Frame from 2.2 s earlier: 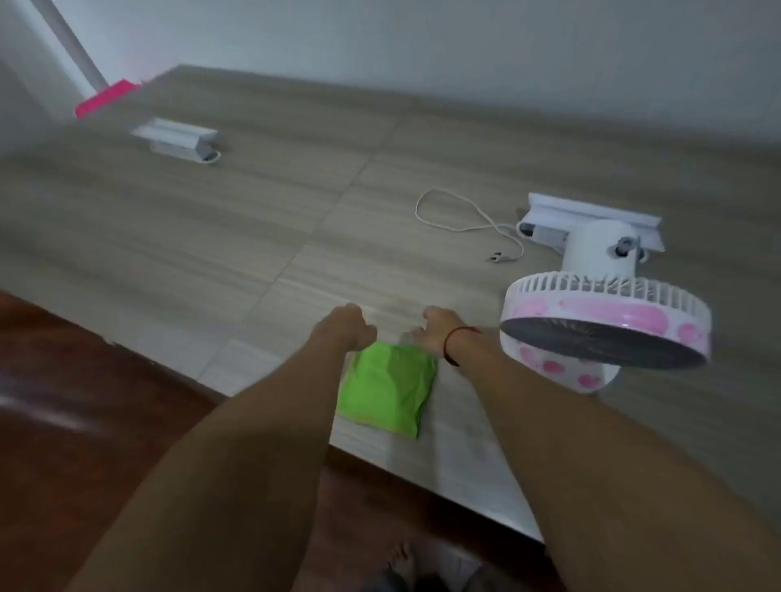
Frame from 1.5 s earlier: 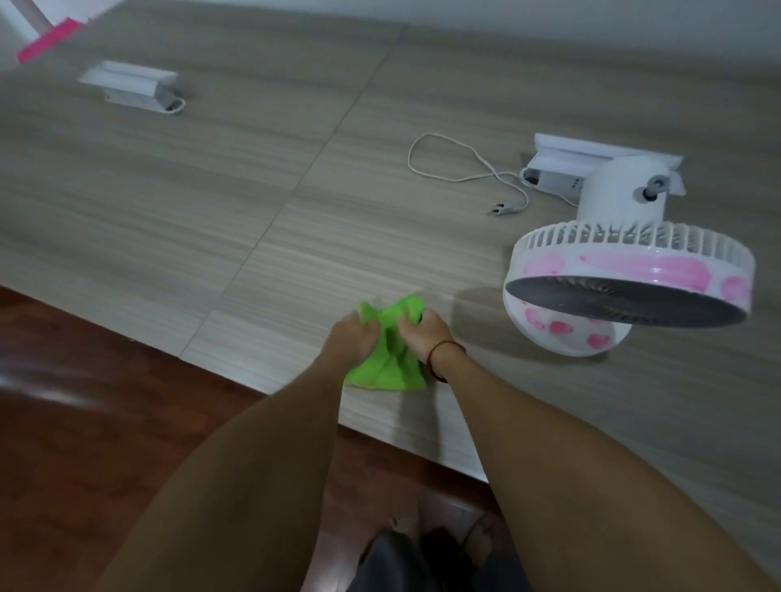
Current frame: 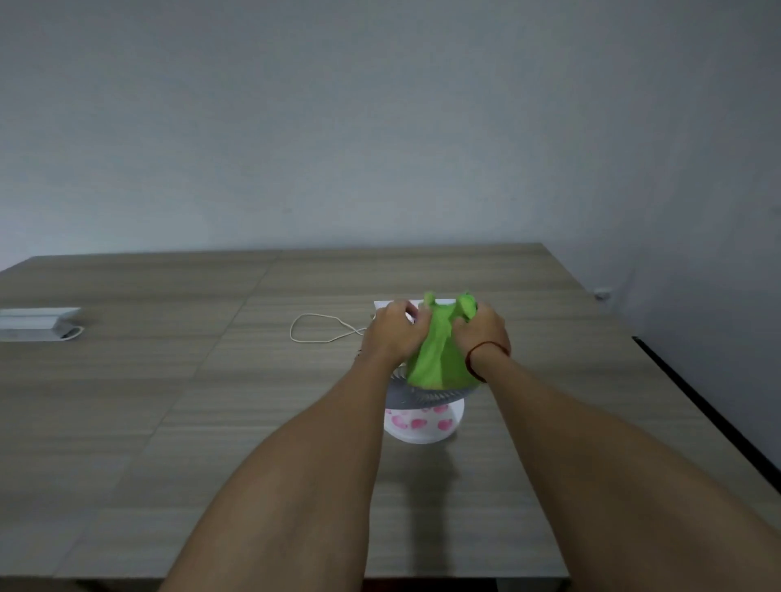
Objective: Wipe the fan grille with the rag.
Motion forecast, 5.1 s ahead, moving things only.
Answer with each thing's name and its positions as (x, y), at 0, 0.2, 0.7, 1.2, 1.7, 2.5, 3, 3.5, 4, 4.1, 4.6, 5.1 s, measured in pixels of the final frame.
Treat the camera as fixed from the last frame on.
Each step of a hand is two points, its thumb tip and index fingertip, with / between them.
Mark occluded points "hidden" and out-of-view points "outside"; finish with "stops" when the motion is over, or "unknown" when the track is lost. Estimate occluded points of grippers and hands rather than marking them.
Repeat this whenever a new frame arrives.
green rag: (442, 348) (431, 357) (414, 333) (444, 338) (429, 323) (428, 320) (431, 319) (444, 359) (414, 308) (404, 316) (420, 320) (397, 314)
white desk fan: (422, 385) (416, 376) (405, 360) (407, 352) (406, 346) (401, 343) (403, 342) (403, 336) (397, 337) (400, 336) (407, 335) (407, 333)
left hand: (426, 307)/(420, 322) (392, 327)/(390, 330) (386, 317)/(381, 332) (382, 314)/(379, 319) (383, 309)/(382, 318) (379, 309)/(375, 317) (379, 309)/(376, 315) (370, 306)/(373, 314) (373, 305)/(375, 314) (375, 306)/(369, 308) (408, 310)/(395, 313) (370, 306)/(350, 299)
right hand: (460, 317)/(468, 310) (449, 337)/(465, 314) (422, 319)/(429, 305) (459, 325)/(455, 331) (442, 309)/(447, 306) (434, 303)/(432, 305) (442, 307)/(445, 308) (451, 330)/(435, 341) (423, 290)/(407, 303) (415, 291)/(407, 297) (421, 314)/(430, 320) (437, 298)/(430, 310)

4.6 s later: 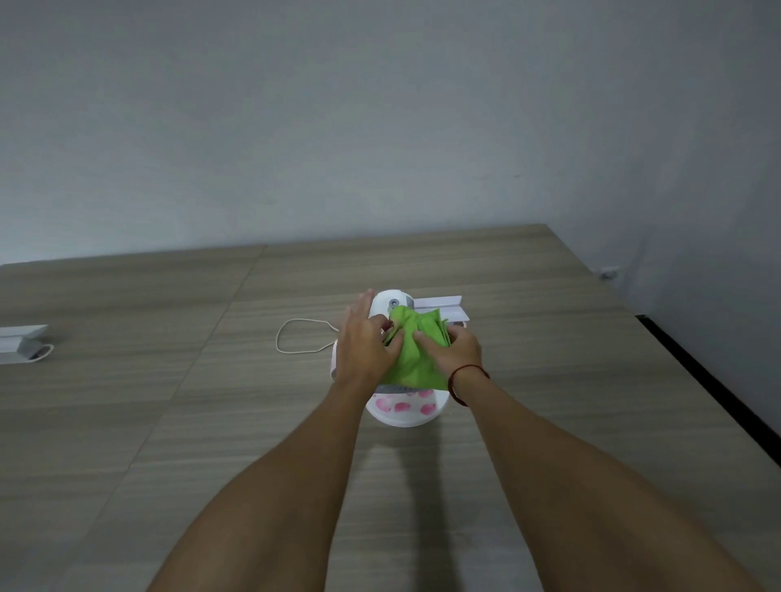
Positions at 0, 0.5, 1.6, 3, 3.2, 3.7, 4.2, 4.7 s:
green rag: (415, 348) (388, 340) (382, 341) (357, 351) (360, 371) (378, 338) (363, 335) (371, 373)
white desk fan: (400, 360) (400, 358) (397, 355) (393, 340) (394, 340) (403, 343) (406, 333) (408, 328)
left hand: (400, 331)/(386, 333) (356, 328)/(333, 319) (408, 332)/(399, 315) (338, 327)/(349, 333) (335, 346)/(355, 352) (394, 333)/(371, 309) (347, 314)/(360, 323) (355, 342)/(375, 349)
right hand: (416, 336)/(427, 339) (434, 314)/(427, 328) (428, 331)/(418, 335) (398, 297)/(406, 314) (404, 297)/(410, 311) (403, 303)/(413, 314) (407, 301)/(413, 319) (422, 297)/(436, 316)

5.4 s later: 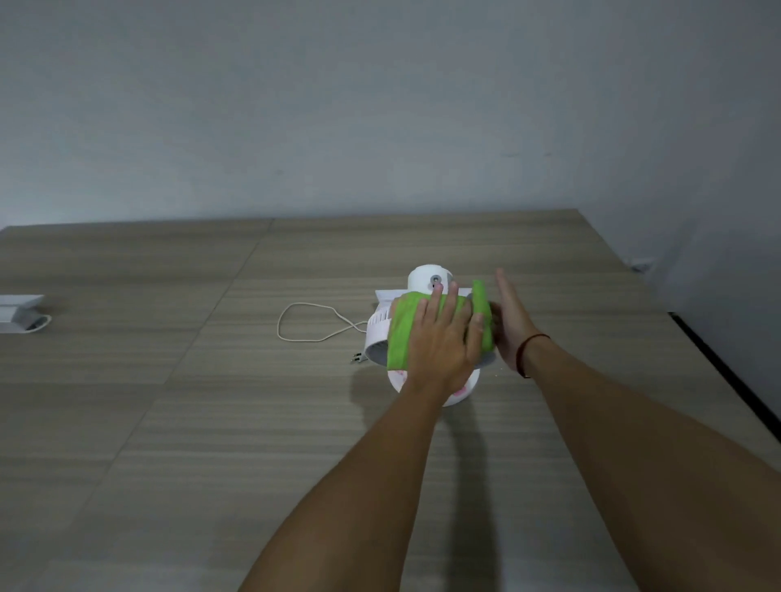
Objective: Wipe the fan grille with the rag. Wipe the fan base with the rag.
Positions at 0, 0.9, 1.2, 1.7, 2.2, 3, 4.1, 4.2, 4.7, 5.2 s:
green rag: (437, 327) (439, 328) (475, 358) (451, 314) (479, 366) (434, 325) (425, 403) (419, 413) (419, 457) (420, 479)
left hand: (472, 311)/(470, 295) (397, 308)/(395, 306) (388, 307)/(389, 303) (387, 304)/(390, 301) (385, 307)/(386, 299) (396, 296)/(397, 318) (394, 377)/(400, 400) (387, 381)/(394, 398) (392, 437)/(385, 441) (400, 486)/(400, 466)
right hand: (494, 271)/(455, 305) (443, 306)/(448, 283) (500, 321)/(484, 324) (464, 290)/(458, 290) (481, 323)/(472, 328) (446, 304)/(473, 270) (430, 371)/(430, 382) (420, 384)/(428, 387) (424, 450)/(424, 442) (433, 483)/(435, 475)

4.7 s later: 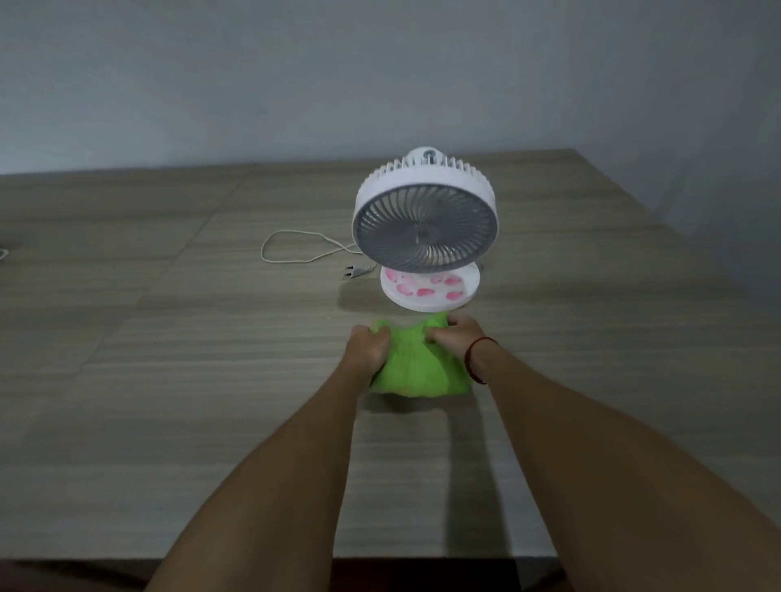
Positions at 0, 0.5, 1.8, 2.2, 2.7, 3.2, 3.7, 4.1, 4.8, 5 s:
green rag: (419, 360) (420, 383) (430, 403) (430, 403) (430, 403) (430, 403) (436, 422) (436, 420) (464, 416) (463, 395)
white desk fan: (426, 232) (426, 232) (424, 228) (425, 248) (431, 289) (438, 332) stops
left hand: (389, 329)/(382, 342) (399, 380)/(398, 366) (381, 281)/(381, 275) (377, 308)/(376, 301) (374, 354)/(374, 348) (368, 388)/(368, 404) (414, 437)/(405, 429) (409, 437)/(419, 405) (443, 427)/(435, 406) (436, 407)/(422, 395)
right hand: (424, 339)/(425, 336) (435, 377)/(436, 374) (476, 283)/(471, 276) (470, 302)/(467, 290) (473, 344)/(473, 331) (505, 362)/(509, 364) (444, 464)/(468, 450) (445, 440)/(456, 416) (494, 421)/(488, 412) (502, 390)/(493, 378)

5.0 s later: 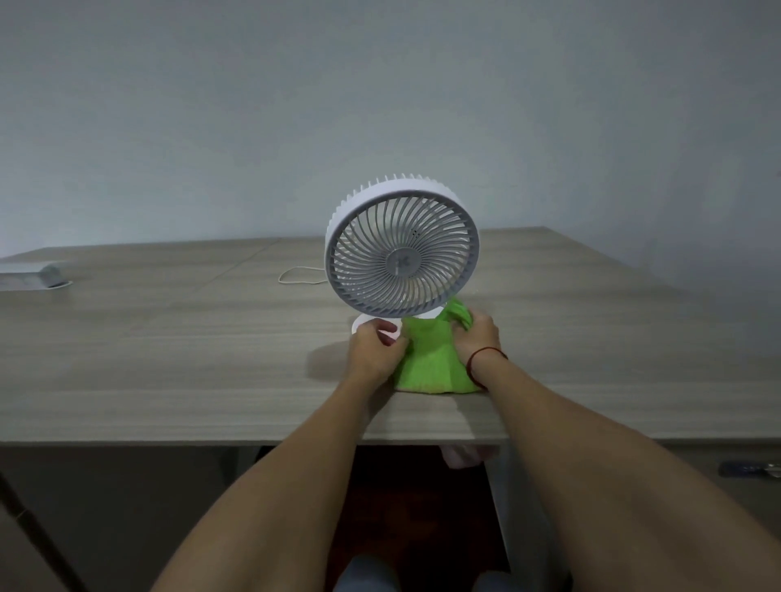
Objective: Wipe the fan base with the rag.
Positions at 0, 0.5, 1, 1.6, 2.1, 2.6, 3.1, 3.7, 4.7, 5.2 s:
green rag: (434, 353) (434, 360) (440, 347) (461, 349) (433, 353) (429, 350) (451, 347) (449, 349) (421, 353) (431, 345)
left hand: (404, 335)/(394, 332) (407, 343)/(373, 328) (407, 346)/(373, 327) (404, 348)/(373, 331) (404, 347)/(371, 331) (401, 346)/(365, 325) (402, 347)/(365, 326) (401, 346)/(364, 324) stops
right hand: (459, 322)/(454, 320) (416, 339)/(423, 325) (424, 319)/(425, 324) (442, 325)/(444, 320) (412, 336)/(407, 330) (410, 328)/(409, 324) (437, 324)/(432, 321) (438, 334)/(432, 322) (402, 340)/(395, 328) (418, 326)/(415, 320)

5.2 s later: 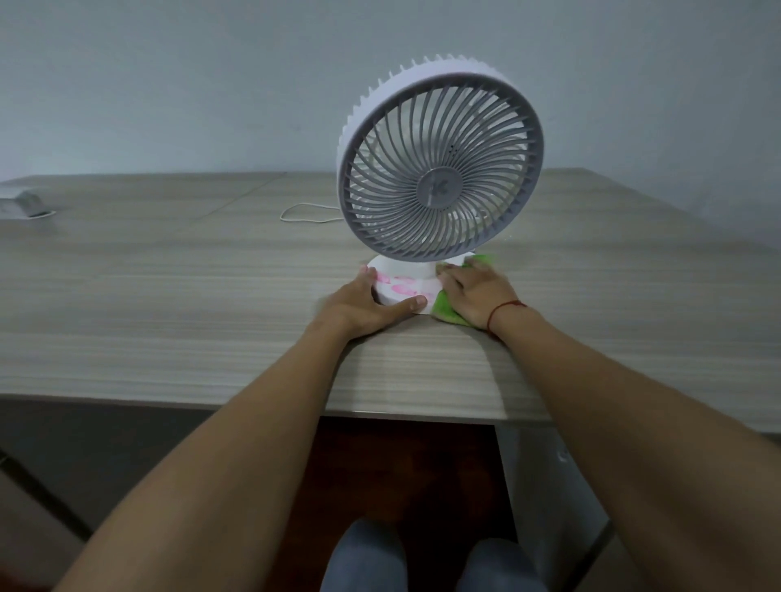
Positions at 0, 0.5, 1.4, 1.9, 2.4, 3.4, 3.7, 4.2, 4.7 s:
green rag: (458, 298) (478, 298) (470, 302) (466, 296) (436, 305) (370, 284) (401, 298) (381, 277) (362, 266)
white desk fan: (439, 189) (441, 189) (436, 187) (436, 187) (434, 188) (431, 190) (438, 187) (420, 187) (411, 181)
left hand: (426, 299)/(374, 266) (428, 299)/(381, 270) (463, 300)/(419, 308) (445, 294)/(423, 284) (414, 290)/(408, 280) (413, 271)/(392, 274) (448, 298)/(446, 277) (424, 272)/(409, 256) (394, 255)/(381, 249)
right hand: (446, 275)/(441, 268) (469, 275)/(464, 267) (464, 287)/(509, 278) (461, 287)/(470, 275) (474, 281)/(463, 268) (468, 290)/(463, 277) (462, 293)/(459, 278) (441, 291)/(457, 278) (432, 280)/(451, 263)

